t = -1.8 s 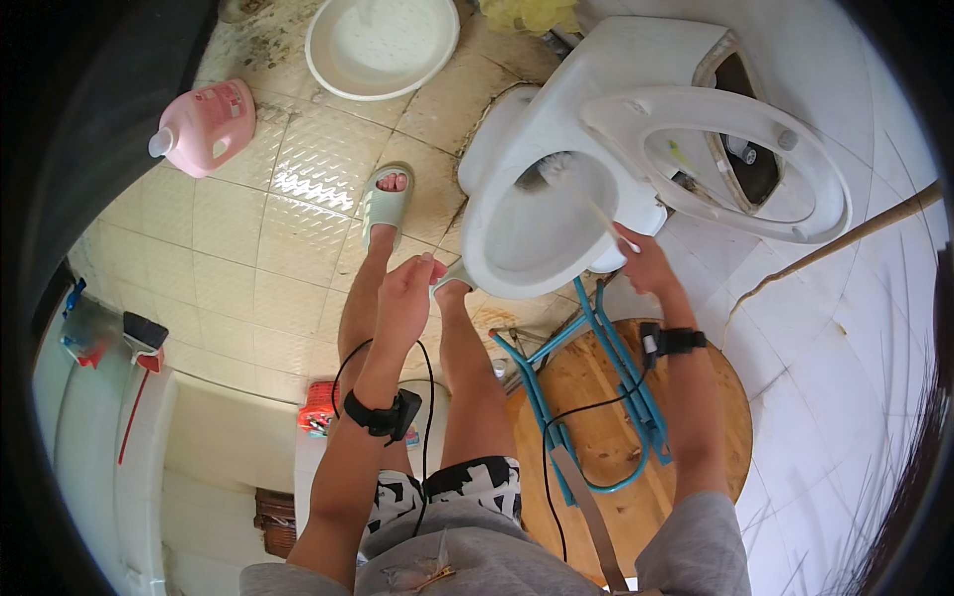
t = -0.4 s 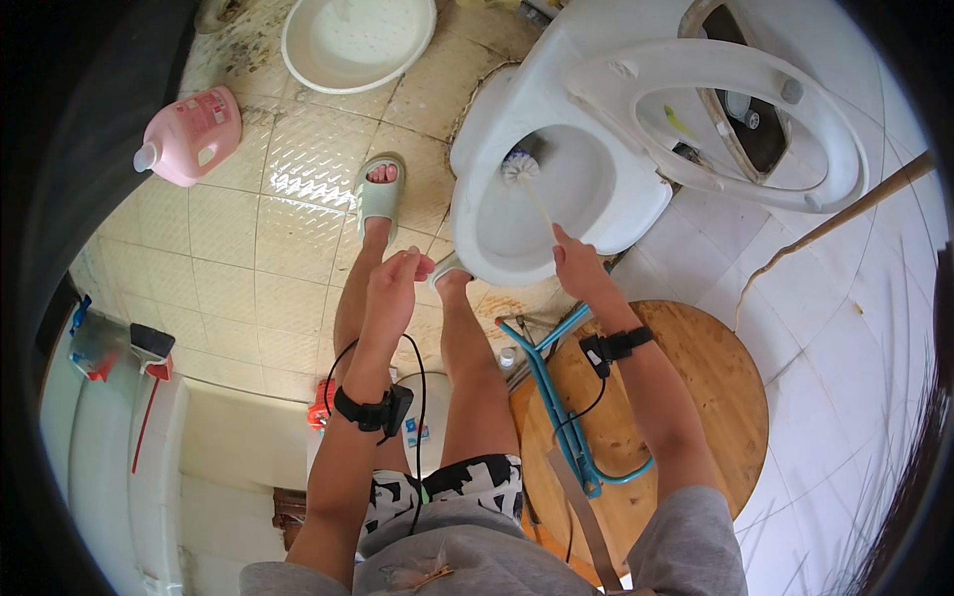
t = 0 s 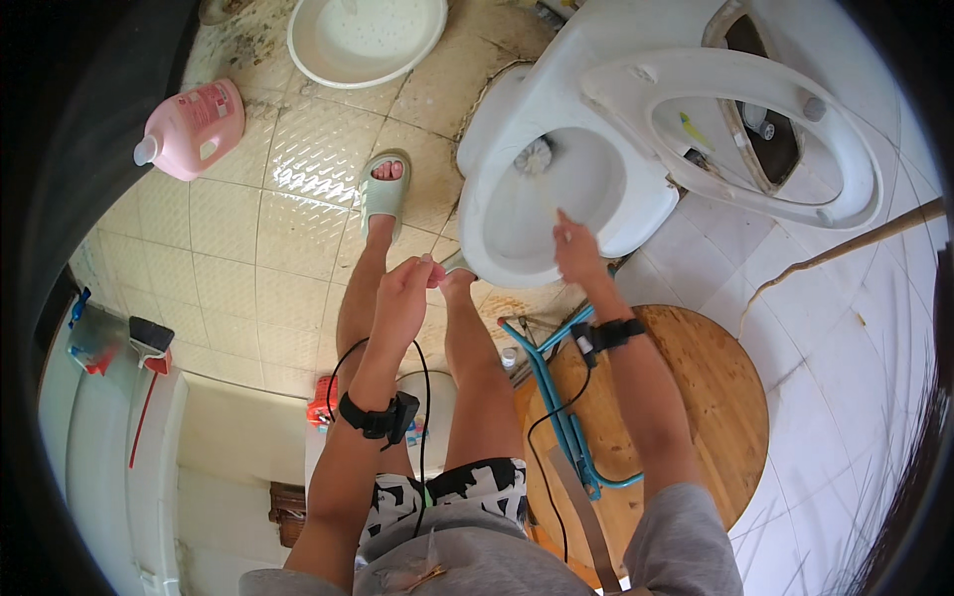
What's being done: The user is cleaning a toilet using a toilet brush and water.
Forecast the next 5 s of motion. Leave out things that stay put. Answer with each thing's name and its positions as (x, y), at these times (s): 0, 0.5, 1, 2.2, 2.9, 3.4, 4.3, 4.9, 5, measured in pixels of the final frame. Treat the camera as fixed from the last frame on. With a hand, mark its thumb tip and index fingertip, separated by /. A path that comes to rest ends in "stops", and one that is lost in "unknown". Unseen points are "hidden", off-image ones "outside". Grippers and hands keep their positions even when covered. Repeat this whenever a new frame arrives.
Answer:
white toilet brush: (547, 189) (567, 195) (558, 178) (549, 193) (541, 184) (550, 202) (552, 216) (535, 184) (529, 196)
left hand: (428, 258)/(440, 276) (427, 260)/(441, 275) (424, 262)/(437, 274) (425, 262)/(439, 275) (417, 257)/(432, 272) (514, 273)/(518, 291) (435, 259)/(450, 274) stops
right hand: (560, 229)/(560, 218) (617, 249)/(614, 221) (577, 196)/(569, 198) (562, 235)/(557, 236) (557, 198)/(549, 203) (578, 266)/(580, 242) (586, 285)/(586, 268) (544, 216)/(528, 200) (540, 236)/(517, 225)

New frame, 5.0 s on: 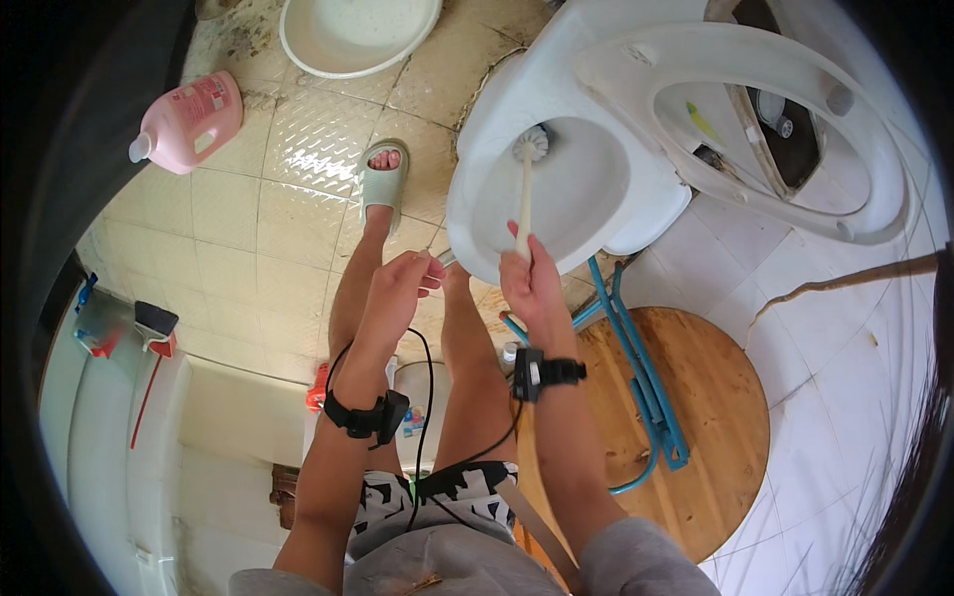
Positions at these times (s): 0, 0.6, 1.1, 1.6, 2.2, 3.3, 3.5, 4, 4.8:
white toilet brush: (526, 191) (545, 159) (540, 197) (555, 166) (544, 222) (521, 208) (530, 192) (524, 210) (516, 180)
left hand: (423, 254)/(439, 269) (423, 268)/(437, 281) (414, 256)/(430, 270) (412, 260)/(428, 276) (563, 246)/(565, 275) (521, 255)/(514, 256) (524, 239)/(517, 237) (516, 270)/(509, 268) (499, 222)/(489, 223)
right hand: (537, 234)/(512, 221) (552, 173)/(563, 180) (549, 248)/(535, 243) (568, 191)/(572, 184) (554, 301)/(561, 278) (529, 287)/(517, 284) (533, 255)/(521, 257) (527, 291)/(515, 291) (516, 241)/(512, 238)

